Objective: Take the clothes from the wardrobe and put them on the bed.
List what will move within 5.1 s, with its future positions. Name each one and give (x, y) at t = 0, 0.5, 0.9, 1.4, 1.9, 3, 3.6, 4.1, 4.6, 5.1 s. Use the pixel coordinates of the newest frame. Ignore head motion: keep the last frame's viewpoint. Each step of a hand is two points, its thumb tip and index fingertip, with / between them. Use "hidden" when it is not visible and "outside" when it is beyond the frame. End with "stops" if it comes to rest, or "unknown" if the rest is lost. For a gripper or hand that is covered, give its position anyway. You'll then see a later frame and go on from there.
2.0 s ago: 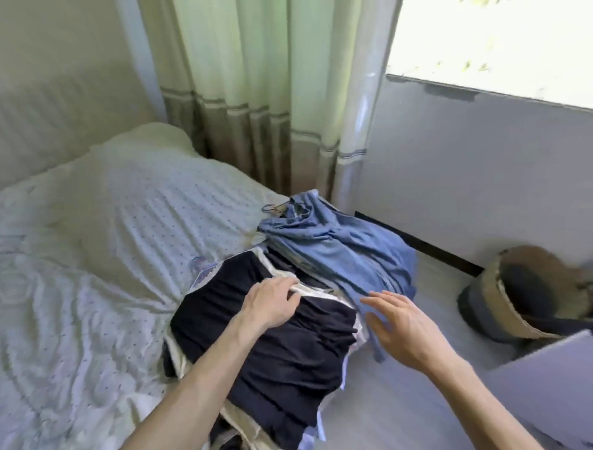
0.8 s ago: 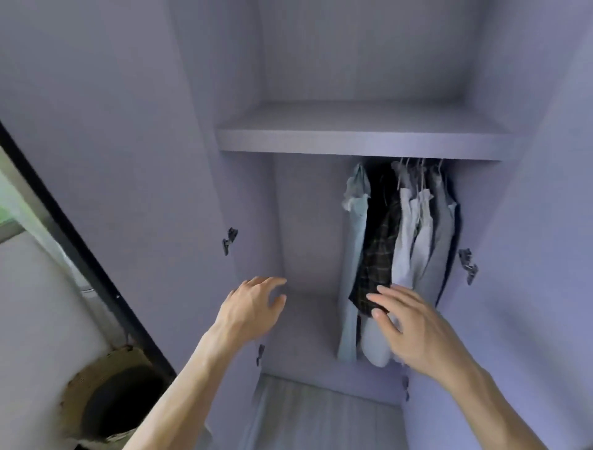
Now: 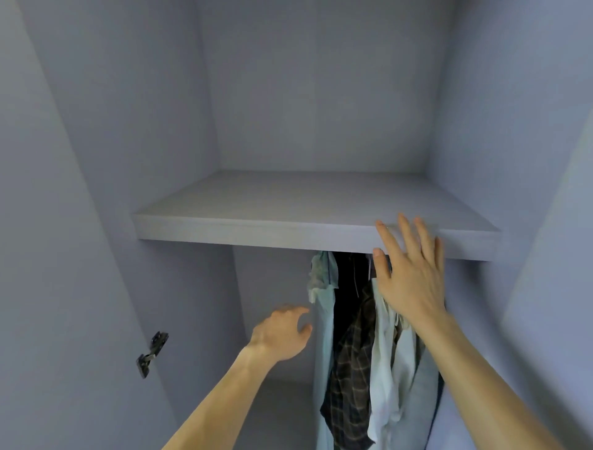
light blue garment on purple hanger: (323, 348) (326, 341) (326, 353) (326, 346) outside hidden hidden hidden hidden hidden
left hand: (310, 322)/(308, 304) (335, 290)/(326, 285) (333, 275)/(334, 279) (321, 273)/(325, 276) (221, 402)/(233, 406) unknown
right hand: (381, 251)/(383, 224) (370, 236)/(372, 213) (371, 236)/(373, 213) (374, 235)/(376, 209) (260, 343)/(268, 315) unknown

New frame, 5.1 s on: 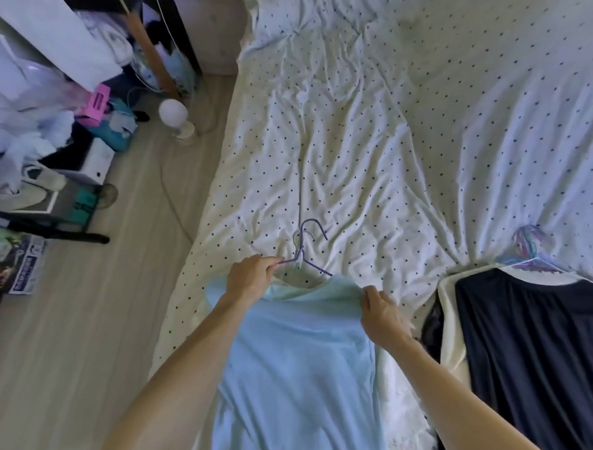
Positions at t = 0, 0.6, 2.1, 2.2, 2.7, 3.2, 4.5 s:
light blue garment on purple hanger: (298, 366) (273, 398) stops
left hand: (275, 261)/(282, 257) (275, 289)/(275, 266) unknown
right hand: (366, 296)/(364, 295) (365, 331)/(376, 306) unknown

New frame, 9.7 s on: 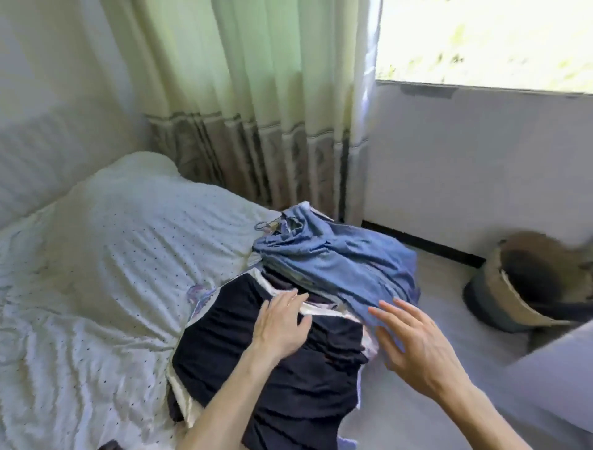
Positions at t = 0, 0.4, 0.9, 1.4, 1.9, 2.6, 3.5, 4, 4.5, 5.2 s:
white pleated skirt on wire hanger: hidden hidden hidden hidden hidden hidden outside (551, 391) outside outside
left hand: (310, 311)/(307, 291) (468, 236)/(468, 221) outside unknown
right hand: (379, 329)/(372, 312) (591, 298)/(582, 280) outside unknown

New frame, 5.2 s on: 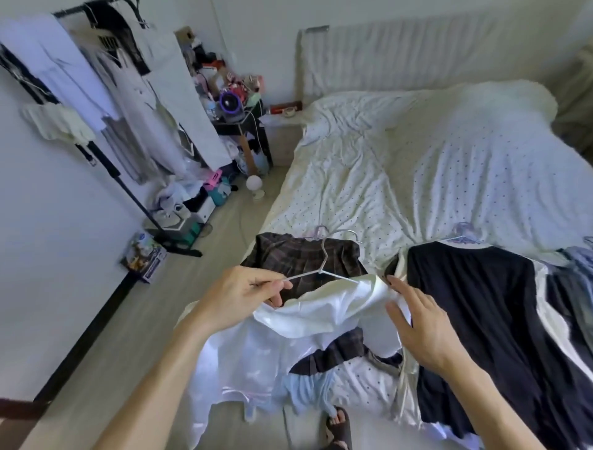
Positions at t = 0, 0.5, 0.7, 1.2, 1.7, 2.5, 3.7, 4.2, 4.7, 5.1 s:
white pleated skirt on wire hanger: (283, 343) (288, 265) (294, 247) (300, 256) (306, 251) stops
left hand: (283, 282)/(291, 287) (277, 215)/(281, 220) (288, 211)/(290, 215) (293, 236)/(296, 239) (296, 239)/(296, 238) outside unknown
right hand: (389, 304)/(385, 280) (353, 247)/(354, 250) (346, 234)/(347, 239) (340, 245)/(346, 241) (350, 259)/(354, 260) outside unknown

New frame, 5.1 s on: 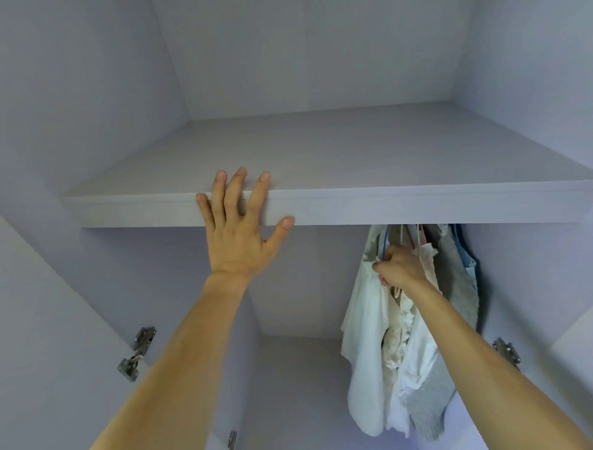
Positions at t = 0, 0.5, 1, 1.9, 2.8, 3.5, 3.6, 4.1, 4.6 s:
white gathered skirt on blue hanger: (367, 334) (347, 336) (288, 378) outside hidden hidden hidden hidden hidden
left hand: (287, 213)/(261, 171) (286, 216)/(261, 174) (259, 338)/(264, 349) unknown
right hand: (380, 266)/(380, 263) (339, 275)/(347, 273) (260, 444)/(271, 436) unknown

